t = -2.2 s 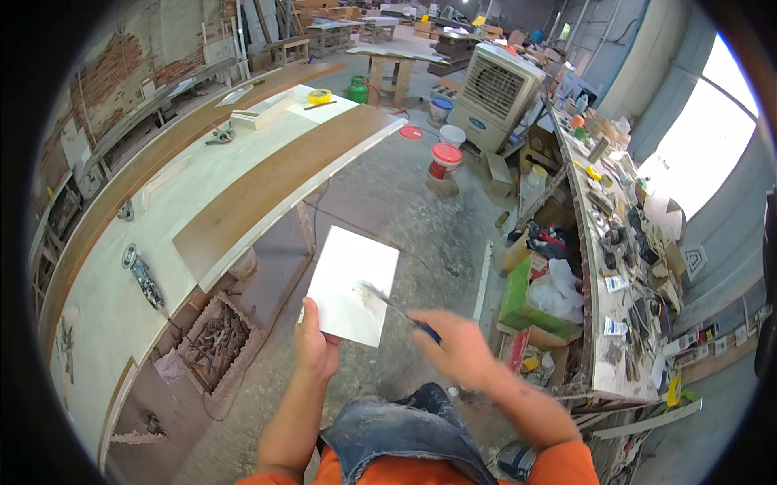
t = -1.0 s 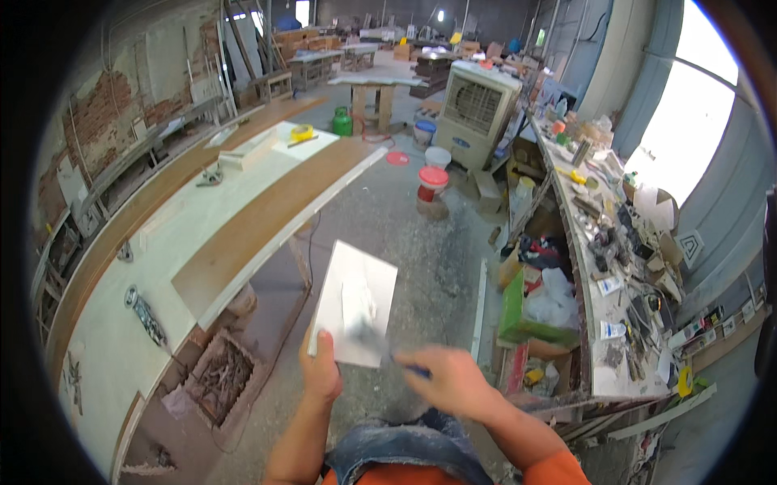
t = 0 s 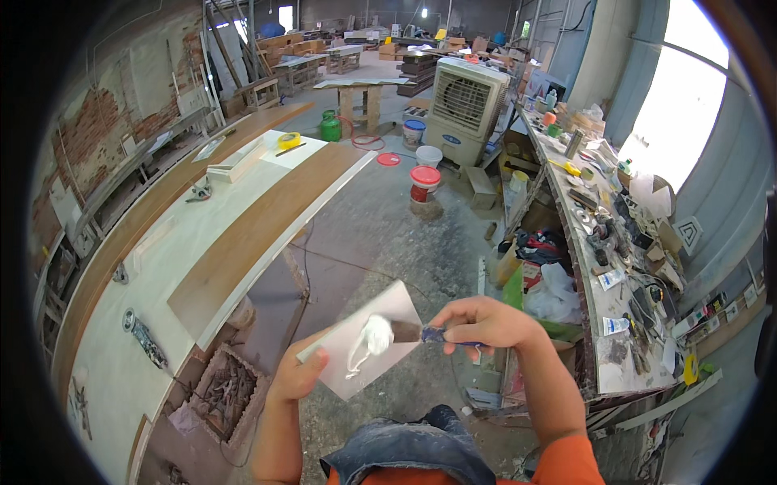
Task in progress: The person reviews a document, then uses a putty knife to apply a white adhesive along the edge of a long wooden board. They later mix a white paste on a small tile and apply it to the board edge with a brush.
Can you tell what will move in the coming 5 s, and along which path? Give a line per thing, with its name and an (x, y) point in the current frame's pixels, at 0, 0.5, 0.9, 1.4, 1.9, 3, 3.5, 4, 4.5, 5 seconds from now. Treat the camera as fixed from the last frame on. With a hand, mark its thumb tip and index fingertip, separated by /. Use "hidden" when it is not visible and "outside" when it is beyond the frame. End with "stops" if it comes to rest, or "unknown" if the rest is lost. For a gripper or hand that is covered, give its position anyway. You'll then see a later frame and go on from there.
small white rectangular tile: (363, 339) (327, 309) (319, 315) (333, 312) (324, 306) (281, 318) (277, 340) (307, 342) (299, 326) (312, 347)
putty knife with blue handle: (431, 335) (369, 340) (369, 336) (366, 338) (356, 335) (380, 374) (362, 405) (386, 348) (375, 392) (366, 382)
left hand: (327, 351)/(342, 329) (289, 327)/(306, 316) (288, 343)/(296, 324) (308, 341)/(312, 325) (295, 332)/(300, 317) (243, 341)/(264, 324) (239, 366)/(257, 350) (268, 371)/(278, 348) (275, 366)/(279, 342) (279, 363)/(290, 345)
right hand: (448, 338)/(434, 331) (395, 357)/(383, 343) (384, 355)/(378, 335) (395, 365)/(386, 346) (381, 361)/(376, 342) (392, 390)/(387, 374) (380, 399)/(363, 395) (400, 356)/(389, 344) (391, 398)/(381, 388) (383, 388)/(372, 370)

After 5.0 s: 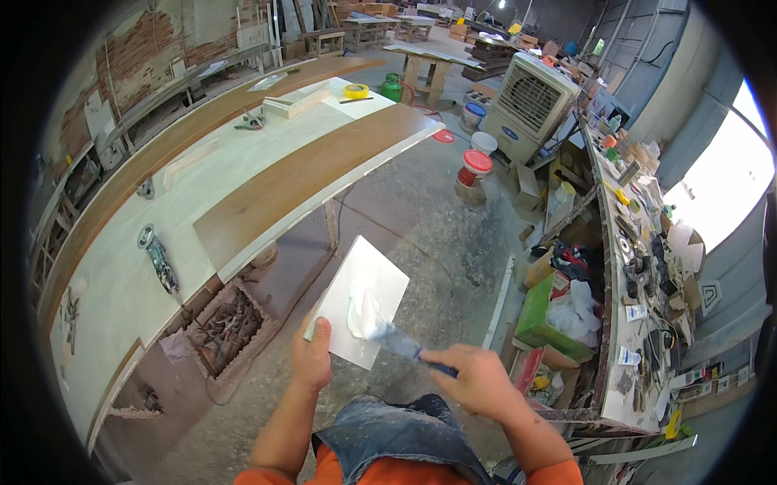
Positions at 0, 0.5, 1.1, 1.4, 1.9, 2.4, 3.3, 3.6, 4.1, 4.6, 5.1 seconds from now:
small white rectangular tile: (359, 303) (367, 285) (397, 286) (398, 318) (338, 266) (354, 272) (343, 277) (341, 276) (380, 322) (324, 271) (347, 286)
putty knife with blue handle: (414, 352) (417, 353) (454, 330) (430, 331) (403, 319) (407, 295) (426, 301) (413, 330) (403, 338) (413, 329) (406, 328)
left hand: (321, 314)/(333, 296) (329, 306)/(339, 287) (348, 310)/(361, 282) (385, 310)/(388, 295) (298, 283)/(319, 272) (301, 287)/(324, 272) (293, 292)/(315, 275) (307, 317)/(313, 291) (361, 313)/(369, 304) (292, 297)/(308, 283) (313, 304)/(325, 290)
right hand: (430, 361)/(423, 340) (436, 366)/(428, 344) (466, 339)/(457, 327) (454, 335)/(442, 326) (417, 332)/(409, 317) (423, 324)/(419, 302) (442, 329)/(433, 311) (429, 353)/(424, 335) (438, 334)/(427, 327) (426, 340)/(419, 318) (425, 341)/(416, 322)

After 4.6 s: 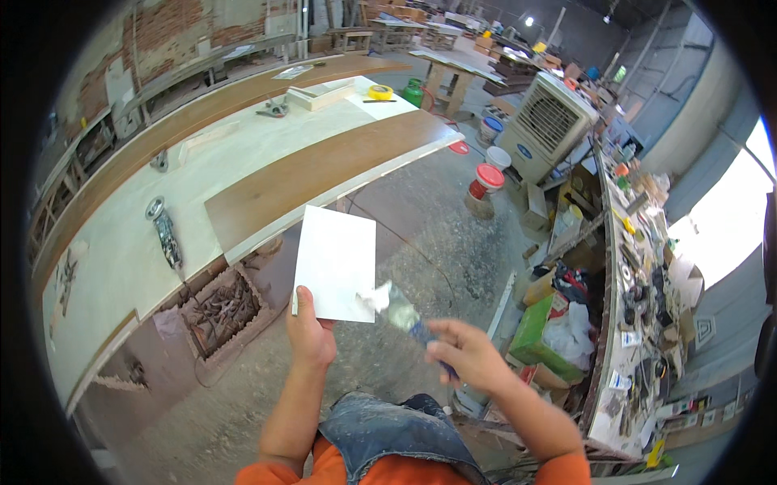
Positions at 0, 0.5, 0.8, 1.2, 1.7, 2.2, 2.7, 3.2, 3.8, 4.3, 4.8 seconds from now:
small white rectangular tile: (336, 264) (356, 282) (369, 279) (364, 264) (351, 228) (334, 209) (356, 181) (297, 199) (302, 193) (268, 210) (236, 198)
putty knife with blue handle: (419, 331) (412, 329) (421, 309) (406, 312) (403, 278) (394, 244) (404, 203) (369, 182) (344, 170) (296, 196) (293, 196)
left hand: (301, 286)/(318, 275) (322, 296)/(333, 284) (332, 295)/(340, 282) (327, 277)/(338, 265) (307, 255)/(317, 238) (294, 223)/(310, 213) (315, 205)/(330, 192) (263, 221)/(275, 210) (277, 198)/(281, 197) (242, 220)/(251, 219) (229, 231)/(225, 224)
right hand: (431, 343)/(426, 321) (429, 344)/(422, 325) (434, 341)/(425, 321) (427, 330)/(420, 310) (420, 281)/(405, 274) (414, 264)/(406, 247) (420, 206)/(409, 209) (383, 184)/(366, 191) (359, 160)/(349, 166) (321, 188)/(319, 193) (307, 187)/(296, 194)

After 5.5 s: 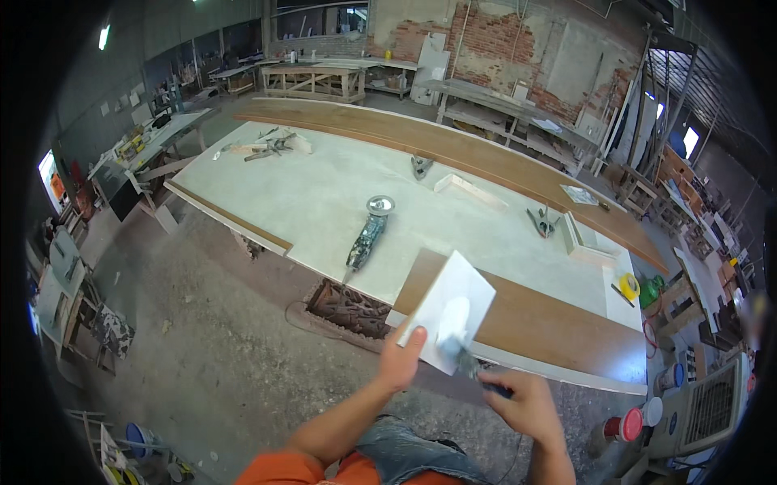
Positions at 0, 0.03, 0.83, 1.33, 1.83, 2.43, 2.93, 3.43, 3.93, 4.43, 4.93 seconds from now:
small white rectangular tile: (448, 312) (444, 314) (461, 325) (448, 321) (455, 322) (455, 311) (470, 368) (452, 312) (448, 305) (424, 311) (415, 304)
putty knife with blue handle: (475, 370) (478, 380) (502, 362) (489, 392) (486, 407) (477, 401) (512, 378) (495, 330) (498, 341) (472, 362) (493, 369)
left hand: (421, 330)/(423, 315) (417, 327)/(420, 314) (417, 332)/(427, 315) (404, 317)/(425, 309) (404, 316)/(436, 310) (418, 331)/(421, 313) (455, 354)/(462, 351) (412, 307)/(428, 304) (404, 317)/(417, 303) (376, 308)/(401, 303) (364, 293)/(397, 289)
right hand: (496, 393)/(493, 374) (495, 401)/(490, 382) (512, 373)/(501, 359) (491, 421)/(495, 401) (498, 423)/(487, 414) (488, 419)/(478, 406) (530, 384)/(519, 375) (520, 359)/(513, 346) (509, 350)/(501, 339) (477, 389)/(479, 370) (501, 396)/(506, 376)

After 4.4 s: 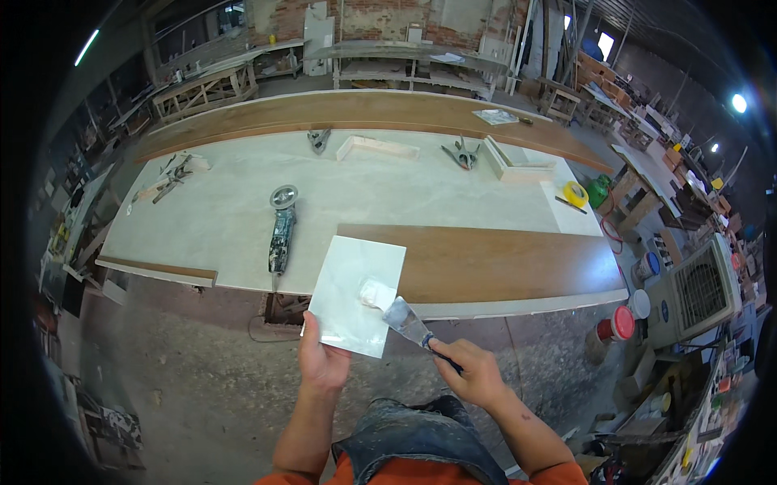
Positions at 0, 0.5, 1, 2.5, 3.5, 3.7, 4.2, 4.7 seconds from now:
small white rectangular tile: (356, 296) (342, 293) (394, 289) (548, 251) (489, 249) (484, 250) (487, 249) (495, 252)
putty knife with blue handle: (424, 336) (445, 340) (467, 338) (599, 319) (530, 306) (520, 300) (582, 336) (577, 325)
left hand: (305, 312)/(330, 296) (285, 303)/(318, 284) (335, 292)/(370, 279) (547, 226)/(543, 238) (458, 227)/(472, 236) (449, 227)/(465, 237) (468, 222)/(474, 232) (482, 224)/(486, 235)
right hand: (439, 362)/(434, 342) (464, 367)/(463, 343) (486, 364)/(484, 345) (598, 320)/(596, 322) (537, 328)/(541, 314) (525, 322)/(530, 308) (583, 339)/(579, 337) (575, 328)/(575, 328)

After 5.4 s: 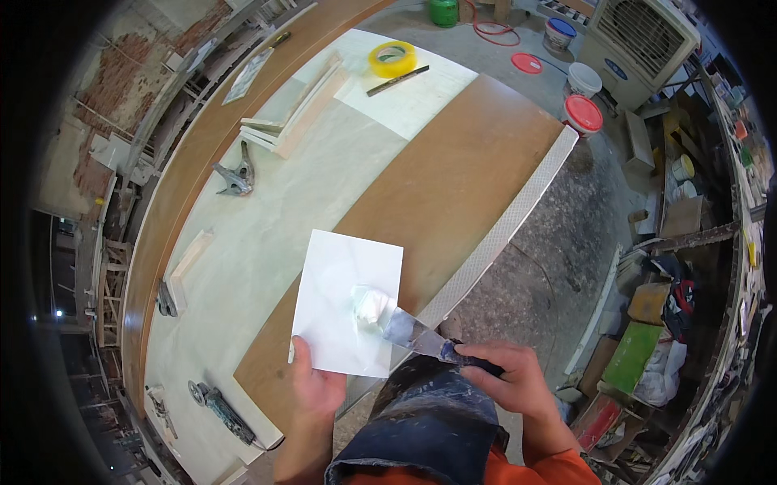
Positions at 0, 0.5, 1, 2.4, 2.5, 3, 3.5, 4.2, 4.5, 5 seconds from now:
small white rectangular tile: (347, 303) (335, 307) (330, 326) (270, 407) (270, 406) (261, 412) (253, 419) (234, 424) (241, 422) hidden
putty knife with blue handle: (442, 348) (512, 318) (485, 289) (426, 395) (441, 372) (436, 343) (377, 432) (352, 463) (391, 402) (390, 392)
left hand: (289, 337)/(317, 311) (276, 345)/(302, 314) (272, 357)/(297, 327) (234, 424)/(252, 402) (232, 423)/(252, 401) unknown
right hand: (466, 372)/(462, 349) (514, 312)/(511, 296) (480, 298)/(484, 284) (424, 406)/(432, 385) (439, 384)/(445, 364) (428, 356)/(438, 341) (371, 428)/(379, 409) (346, 462)/(352, 447) (389, 412)/(397, 397) (381, 404)/(392, 391)

